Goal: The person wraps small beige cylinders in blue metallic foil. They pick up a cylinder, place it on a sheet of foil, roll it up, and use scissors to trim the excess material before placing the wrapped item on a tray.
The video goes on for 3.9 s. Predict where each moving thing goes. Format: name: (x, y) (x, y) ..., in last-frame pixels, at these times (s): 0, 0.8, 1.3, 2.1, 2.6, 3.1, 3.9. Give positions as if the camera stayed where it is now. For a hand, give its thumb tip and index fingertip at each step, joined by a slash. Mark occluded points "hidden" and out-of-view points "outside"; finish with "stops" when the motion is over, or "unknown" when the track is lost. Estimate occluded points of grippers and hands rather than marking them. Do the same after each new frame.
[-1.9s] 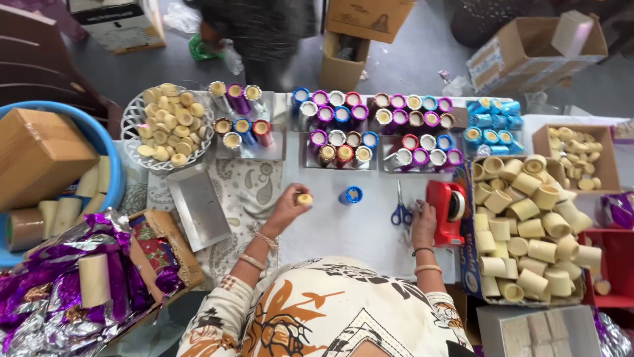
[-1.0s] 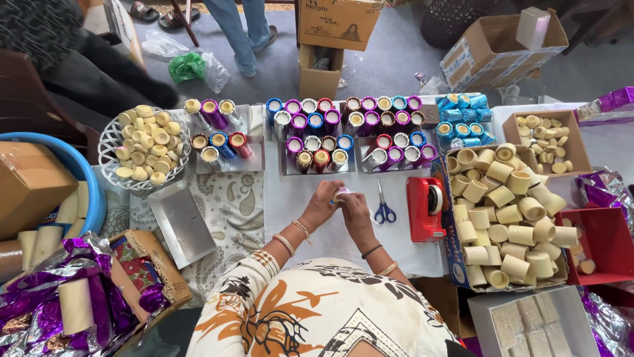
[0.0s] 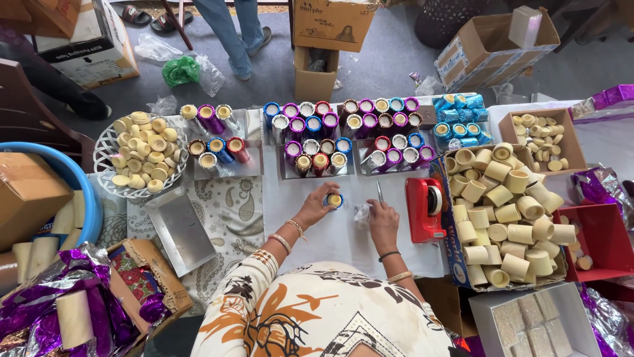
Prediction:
small round beige cap: (335, 200) (332, 199) (331, 200) (333, 207) (301, 184) (298, 184) hidden
blue foil-wrapped cylinder: (333, 201) (332, 201) (330, 202) (336, 209) (310, 197) stops
white wiping cloth: (363, 214) (375, 211) stops
left hand: (335, 210)/(337, 188) (328, 203)/(328, 200) (325, 206)/(326, 193) (334, 219)/(335, 192) (311, 189)/(294, 168) (307, 186)/(290, 167) (299, 182)/(288, 174)
right hand: (371, 209)/(370, 201) (334, 204)/(336, 191) (347, 202)/(343, 192) (341, 227)/(342, 204) (310, 217)/(315, 189) (313, 218)/(312, 192) (316, 213)/(314, 194)

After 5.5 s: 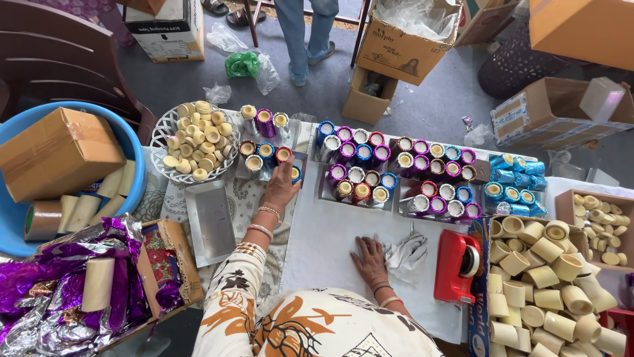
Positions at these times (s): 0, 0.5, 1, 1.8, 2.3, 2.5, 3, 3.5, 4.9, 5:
white wiping cloth: (405, 253) (405, 253) (405, 253) (405, 253) (405, 253) (405, 253) (405, 253) (415, 242) (381, 239) (383, 242)
beige hollow cylinder: hidden hidden hidden hidden hidden hidden hidden (195, 186) (353, 253) (356, 256)
left hand: (300, 182)/(293, 155) (301, 177)/(280, 152) (290, 196)/(275, 180) (139, 179)/(137, 176) (139, 170)/(127, 169) (146, 176)/(128, 175) (140, 177)/(119, 176) (198, 199)/(184, 184) (354, 253)/(360, 250) (359, 261)/(364, 256)
right hand: (353, 253)/(358, 237) (354, 253)/(358, 236) (353, 253)/(358, 236) (354, 251)/(357, 234) (354, 255)/(358, 238) (355, 256)/(359, 239) (354, 254)/(358, 237) (398, 254)/(404, 239) (375, 246)/(370, 243) (378, 249)/(374, 243)

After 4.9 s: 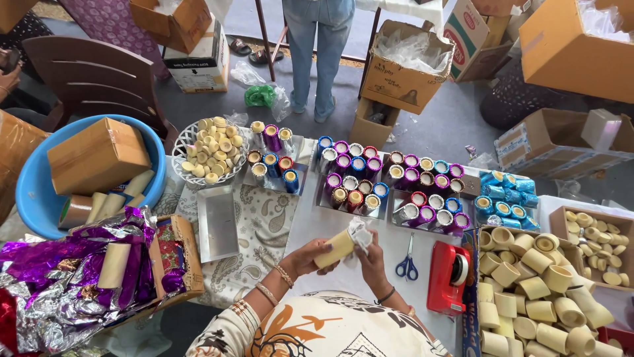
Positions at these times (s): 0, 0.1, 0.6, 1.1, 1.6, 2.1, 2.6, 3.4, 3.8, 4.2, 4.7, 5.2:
white wiping cloth: (361, 236) (362, 239) (366, 267) (377, 269) (398, 259) (390, 262) (365, 227) (394, 224) (359, 245) (360, 255) (369, 253) (376, 261)
beige hollow cylinder: (335, 249) (337, 251) (344, 261) (354, 256) (355, 252) (365, 263) (361, 246) (369, 242) (348, 222) (349, 232) (353, 236) (352, 245)
left hand: (334, 247)/(342, 248) (339, 255)/(346, 253) (340, 270)/(346, 258) (351, 273)/(356, 251) (345, 260)/(361, 240) (364, 273)/(370, 262) (370, 258)/(365, 234) (368, 251)/(378, 241) (358, 223)/(354, 209) (358, 229)/(353, 213) (366, 248)/(357, 222) (358, 255)/(354, 224)
right hand: (356, 244)/(353, 243) (358, 246)/(356, 242) (366, 259)/(358, 243) (369, 250)/(366, 252) (389, 258)/(386, 253) (393, 253)/(396, 250) (366, 228)/(366, 219) (388, 228)/(367, 214) (343, 250)/(360, 224) (366, 235)/(350, 233) (370, 247)/(361, 250) (370, 246)/(372, 243)

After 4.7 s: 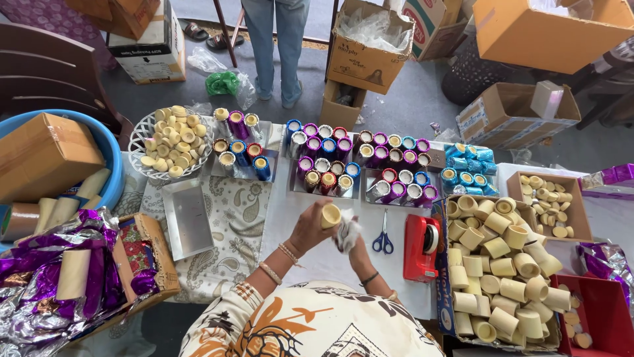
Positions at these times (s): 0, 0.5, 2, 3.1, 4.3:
white wiping cloth: (347, 231) (354, 237) (354, 234) (302, 229) (249, 241)
beige hollow cylinder: (330, 216) (330, 225) (321, 217) (311, 205) (311, 205)
left hand: (343, 226)/(332, 202) (336, 234)/(329, 204) (330, 229)/(326, 206) (291, 233)/(289, 232) (295, 236)/(293, 234)
right hand: (347, 225)/(338, 229) (347, 224)/(349, 221) (357, 241)/(356, 236) (382, 245)/(375, 256) (301, 249)/(297, 256)

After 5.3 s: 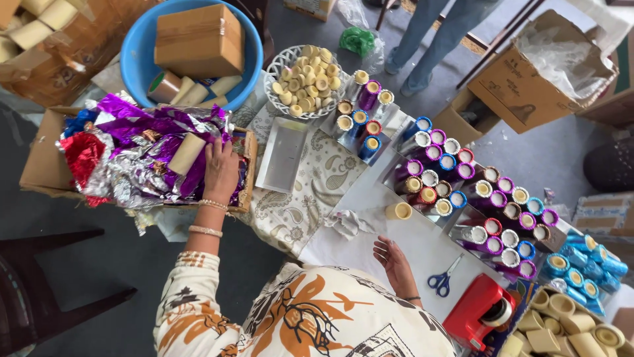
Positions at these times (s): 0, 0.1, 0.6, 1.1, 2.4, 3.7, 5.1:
white wiping cloth: (348, 224) (348, 224) (342, 219) (424, 260) (439, 278) (388, 263) hidden
left hand: (234, 158)/(233, 156) (242, 162)/(242, 155) (261, 225)/(264, 224) (286, 218)/(287, 218) (201, 177)/(195, 174) (190, 180)/(189, 175) (84, 172)/(57, 168)
right hand: (393, 242)/(380, 237) (389, 243)/(378, 238) (344, 242)/(341, 216) (414, 272)/(424, 264) (415, 304)/(418, 297) (207, 167)/(190, 154) (219, 168)/(211, 163)

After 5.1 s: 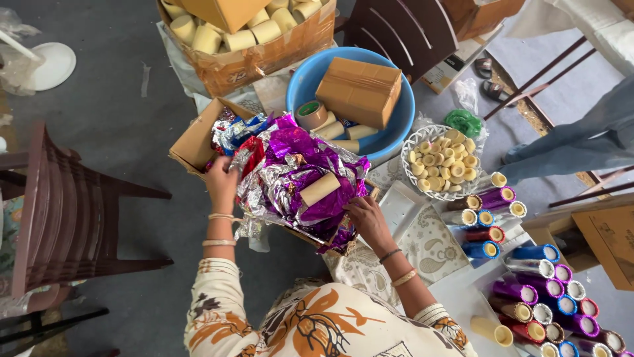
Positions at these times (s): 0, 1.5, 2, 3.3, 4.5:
blue metallic foil sheet: (241, 132) (247, 134) (260, 148) (263, 141) (305, 149)
left hand: (238, 164)/(222, 153) (254, 147)/(247, 146) (300, 192)/(299, 182) (235, 136)/(229, 134) (313, 190)/(307, 175)
right hand: (349, 215)/(344, 207) (325, 203)/(320, 190) (297, 190)/(290, 172) (294, 195)/(293, 172) (329, 176)/(332, 147)

